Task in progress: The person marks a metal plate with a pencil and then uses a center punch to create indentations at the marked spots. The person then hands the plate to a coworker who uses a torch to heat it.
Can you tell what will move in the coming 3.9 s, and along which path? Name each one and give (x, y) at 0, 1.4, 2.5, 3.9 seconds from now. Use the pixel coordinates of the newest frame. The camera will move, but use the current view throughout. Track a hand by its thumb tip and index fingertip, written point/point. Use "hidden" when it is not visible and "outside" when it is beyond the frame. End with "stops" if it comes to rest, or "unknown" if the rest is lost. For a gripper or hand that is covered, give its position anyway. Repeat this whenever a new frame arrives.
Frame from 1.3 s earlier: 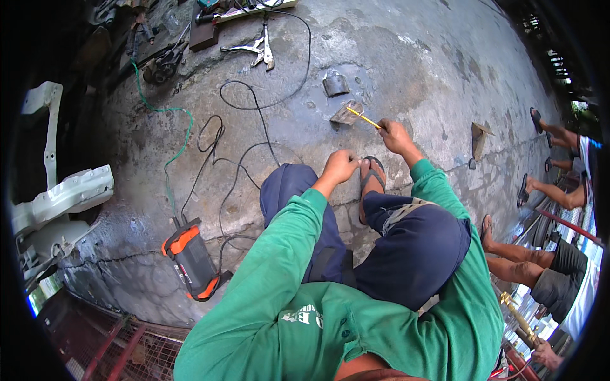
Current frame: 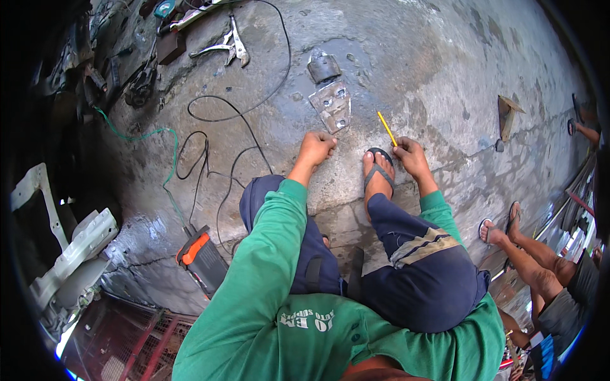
yellow pencil: (388, 130) (391, 135) (377, 107) (379, 84)
left hand: (336, 139)/(334, 143) (340, 122)/(343, 129) (361, 142)/(359, 144) (313, 270)/(302, 254)
right hand: (394, 148)/(393, 145) (398, 154)/(396, 150) (398, 113)/(393, 109) (404, 107)/(402, 110)

